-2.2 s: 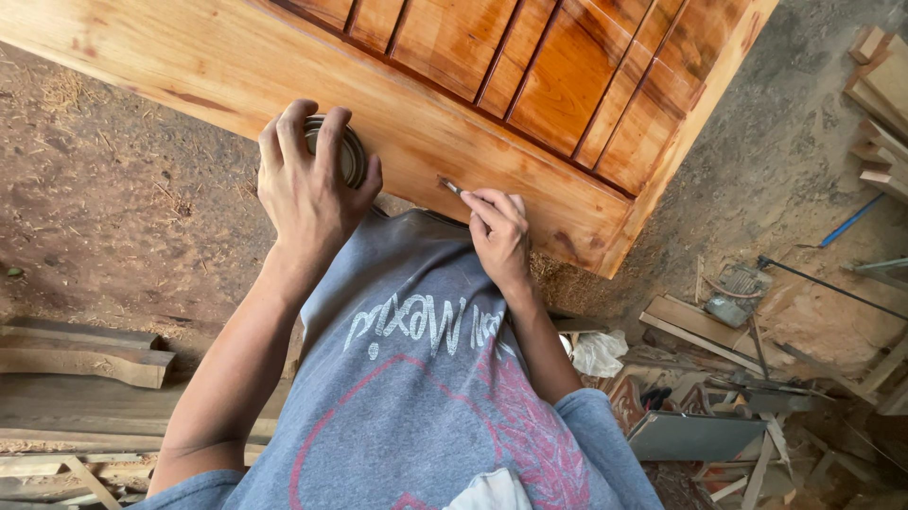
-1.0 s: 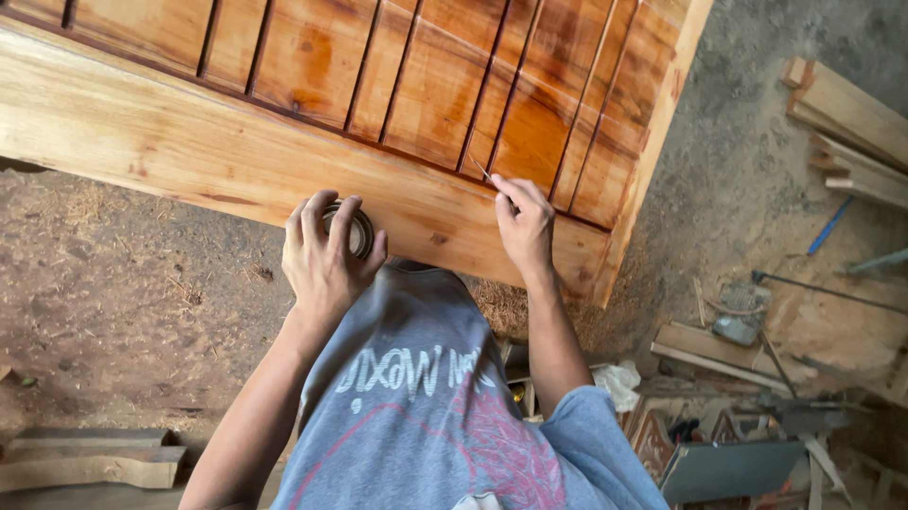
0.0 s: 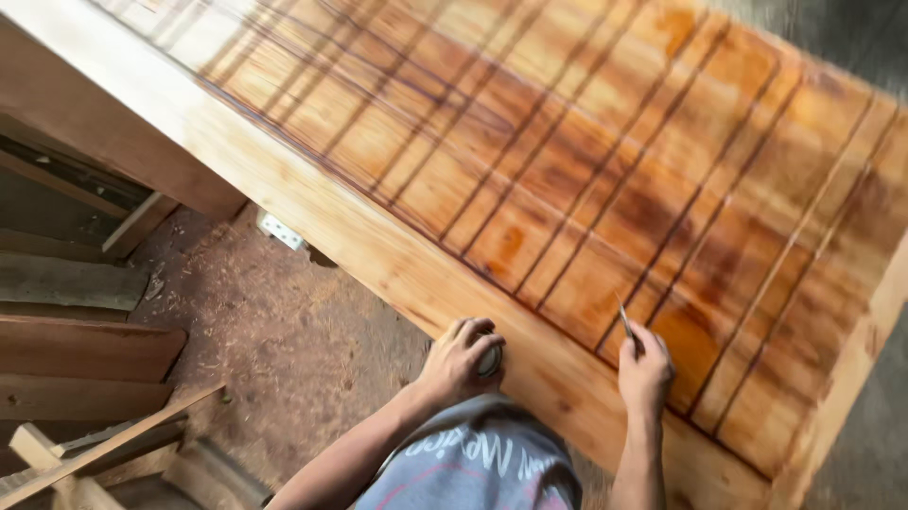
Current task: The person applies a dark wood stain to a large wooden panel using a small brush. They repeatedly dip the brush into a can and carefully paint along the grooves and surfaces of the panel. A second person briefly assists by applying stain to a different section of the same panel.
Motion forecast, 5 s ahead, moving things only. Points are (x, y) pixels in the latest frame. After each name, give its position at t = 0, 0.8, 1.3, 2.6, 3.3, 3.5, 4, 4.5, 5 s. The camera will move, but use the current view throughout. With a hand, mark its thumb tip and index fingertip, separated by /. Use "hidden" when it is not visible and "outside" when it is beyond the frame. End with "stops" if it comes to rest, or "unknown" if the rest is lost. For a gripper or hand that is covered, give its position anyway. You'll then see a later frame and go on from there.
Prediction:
small metal knife with dark handle: (627, 326) (617, 324) (611, 323) (603, 323) (597, 330) (583, 329) (661, 259) stops
small tin can with yellow and white label: (485, 353) (491, 327) stops
round metal can lid: (485, 360) (489, 331) stops
left hand: (500, 371)/(501, 339) (510, 328)/(502, 315) (508, 329)/(502, 317) stops
right hand: (629, 336)/(630, 322) (623, 345)/(625, 330) (622, 342)/(622, 325) (600, 343)/(604, 327) (605, 345)/(607, 331) (601, 344)/(599, 328) (664, 280)/(664, 265) stops

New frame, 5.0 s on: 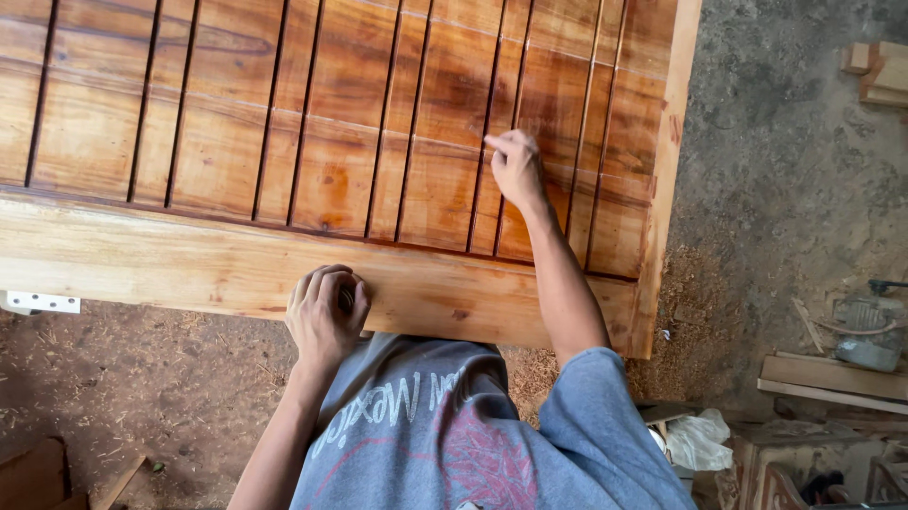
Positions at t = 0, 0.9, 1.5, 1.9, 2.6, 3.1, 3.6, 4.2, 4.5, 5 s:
small metal knife with dark handle: (485, 137) (463, 135) (520, 308) (511, 338) (505, 373) (465, 338) (281, 323) (309, 301) (329, 233) (334, 225)
small tin can with yellow and white label: (343, 293) (343, 298) (352, 298) (353, 297) (351, 298) (323, 309) (256, 313) (256, 313) (268, 305) (284, 300)
round metal can lid: (343, 297) (341, 303) (348, 303) (348, 301) (342, 302) (315, 315) (172, 334) (200, 367) (253, 343) (282, 325)
left hand: (360, 284)/(351, 281) (360, 287)/(348, 282) (373, 300)/(352, 279) (370, 302)/(354, 279) (368, 305)/(349, 282) (328, 341)/(314, 284) (219, 340)/(160, 306) (240, 373)/(189, 333) (285, 345)/(235, 307) (303, 318)/(270, 289)
right hand: (499, 157)/(489, 143) (480, 149)/(472, 136) (524, 320)/(526, 304) (494, 359)/(507, 346) (504, 391)/(512, 377) (462, 359)/(468, 335) (297, 335)/(291, 317) (320, 309)/(310, 290) (347, 242)/(332, 232) (360, 221)/(341, 217)

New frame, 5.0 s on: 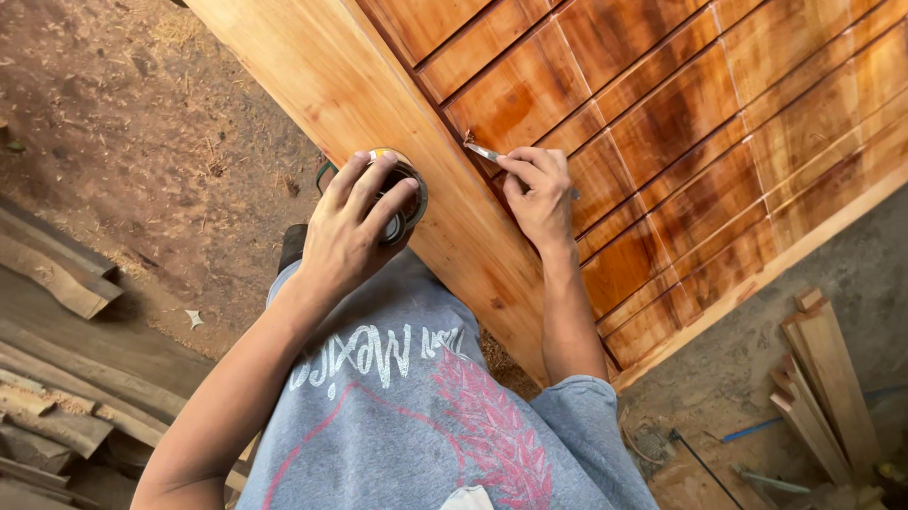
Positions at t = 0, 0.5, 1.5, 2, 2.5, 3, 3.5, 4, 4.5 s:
small metal knife with dark handle: (488, 154) (496, 149) (583, 68) (573, 74) (602, 67) (594, 47) (607, 35) (629, 58) (512, 109)
small tin can with yellow and white label: (393, 188) (398, 189) (412, 183) (410, 184) (409, 185) (405, 184) (405, 186) (405, 186) (350, 118)
round metal can lid: (386, 221) (387, 222) (414, 196) (412, 196) (412, 195) (410, 196) (409, 196) (409, 198) (346, 121)
left hand: (402, 225)/(410, 184) (409, 225)/(412, 183) (439, 210)/(438, 161) (439, 210)/(438, 160) (438, 208)/(438, 161) (434, 204)/(434, 161) (434, 205)/(434, 162) (433, 218)/(434, 164) (363, 157)/(381, 95)
right hand: (512, 173)/(504, 157) (519, 162)/(505, 146) (590, 98)/(588, 79) (583, 101)/(582, 77) (604, 98)/(603, 72) (618, 60)/(604, 45) (635, 46)/(618, 34) (633, 76)/(633, 57) (514, 126)/(519, 107)

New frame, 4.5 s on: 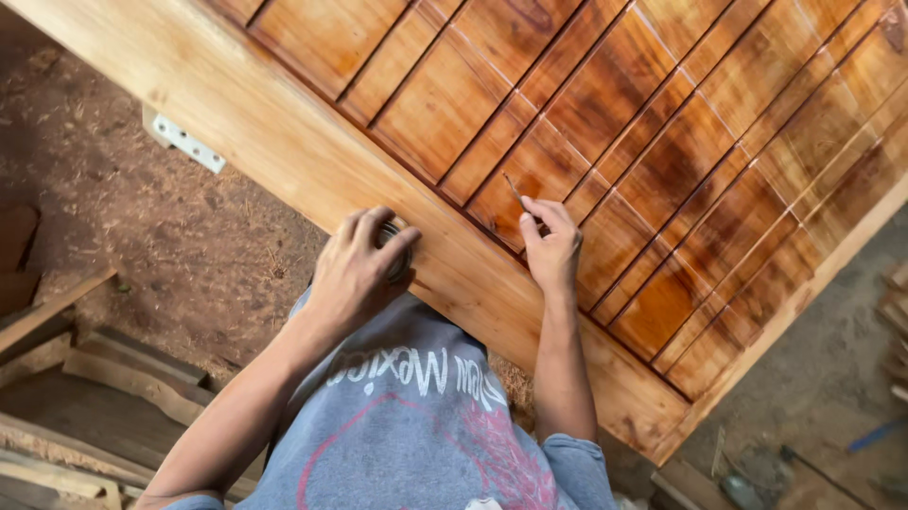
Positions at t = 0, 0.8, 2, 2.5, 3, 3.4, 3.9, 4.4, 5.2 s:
small metal knife with dark handle: (519, 195) (464, 147) (426, 115) (374, 57) (350, 36) (362, 38) (365, 37) (412, 9) outside
small tin can with yellow and white label: (390, 242) (282, 148) (274, 141) (253, 135) (235, 128) (235, 126) (233, 125) (239, 128) (231, 120)
round metal can lid: (389, 251) (289, 162) (284, 155) (258, 142) (243, 138) stops
left hand: (406, 273)/(413, 227) (323, 181)/(317, 134) (316, 182)/(312, 130) (282, 175)/(282, 123) (271, 162)/(266, 113) stops
right hand: (524, 208)/(525, 193) (465, 173)/(466, 152) (441, 145)/(437, 120) (387, 88)/(381, 63) (369, 74)/(360, 46) (372, 68)/(360, 43) (379, 73)/(372, 46) (420, 43)/(416, 14) (421, 31)/outside

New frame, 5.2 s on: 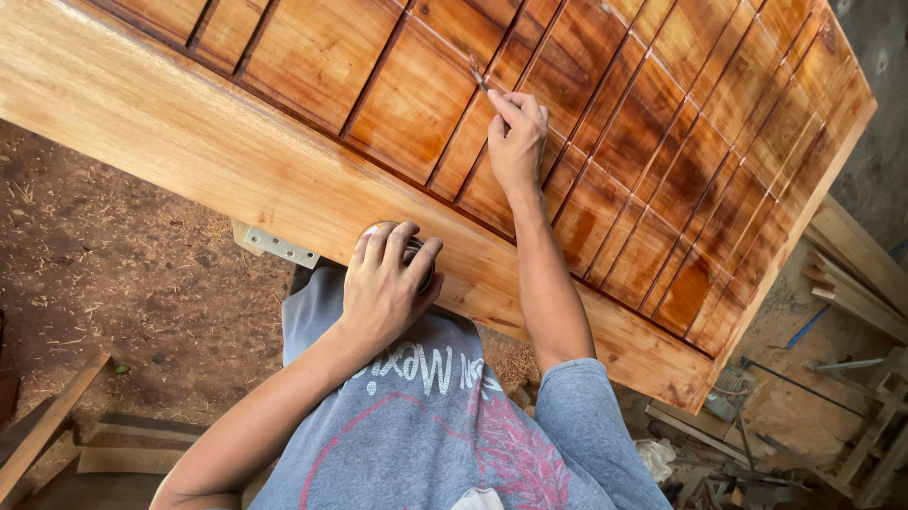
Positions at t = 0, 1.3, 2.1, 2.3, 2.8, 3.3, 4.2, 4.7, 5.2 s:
small metal knife with dark handle: (481, 81) (489, 80) (494, 81) (490, 79) (475, 77) (438, 26) (436, 30) (440, 63) (522, 62)
right hand: (497, 118)/(491, 91) (499, 119)/(496, 96) (504, 122)/(499, 97) (502, 116)/(495, 92) (498, 102)/(484, 80) (460, 64)/(449, 37) (459, 65)/(445, 41) (468, 86)/(452, 66) (530, 100)/(529, 74)

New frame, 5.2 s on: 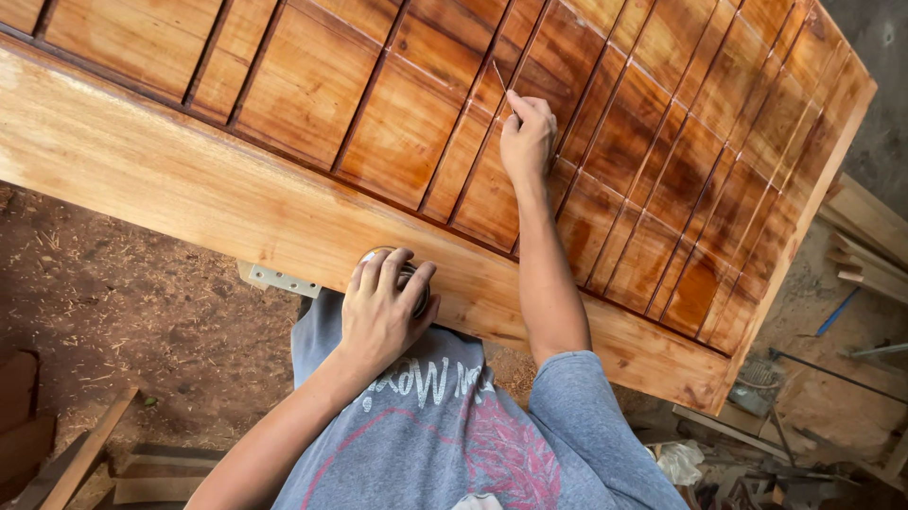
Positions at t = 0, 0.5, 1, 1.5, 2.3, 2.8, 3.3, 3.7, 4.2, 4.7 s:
small metal knife with dark handle: (502, 82) (505, 81) (507, 145) (584, 288) (590, 350) (586, 380) (558, 383) (595, 382) (559, 406) (576, 410)
small tin can with yellow and white label: (394, 275) (392, 276) (402, 287) (385, 285) (385, 285) (385, 285) (385, 285) (417, 290) (477, 296) (473, 294)
round metal can lid: (403, 283) (401, 285) (403, 295) (392, 295) (392, 295) (392, 295) (392, 295) (425, 301) (491, 306) (488, 303)
left hand: (434, 296)/(429, 263) (434, 297)/(429, 264) (451, 311)/(447, 274) outside outside outside (453, 352)/(486, 308) (451, 328)/(472, 294) (508, 338)/(538, 304) (502, 335)/(532, 302)
right hand: (513, 117)/(510, 93) (515, 120)/(511, 95) (517, 164)/(513, 142) (586, 303)/(588, 289) (592, 364)/(593, 354) (584, 389)/(586, 380) (550, 395)/(559, 387) (581, 394)/(597, 387) (553, 415)/(559, 406) (571, 424)/(580, 418)

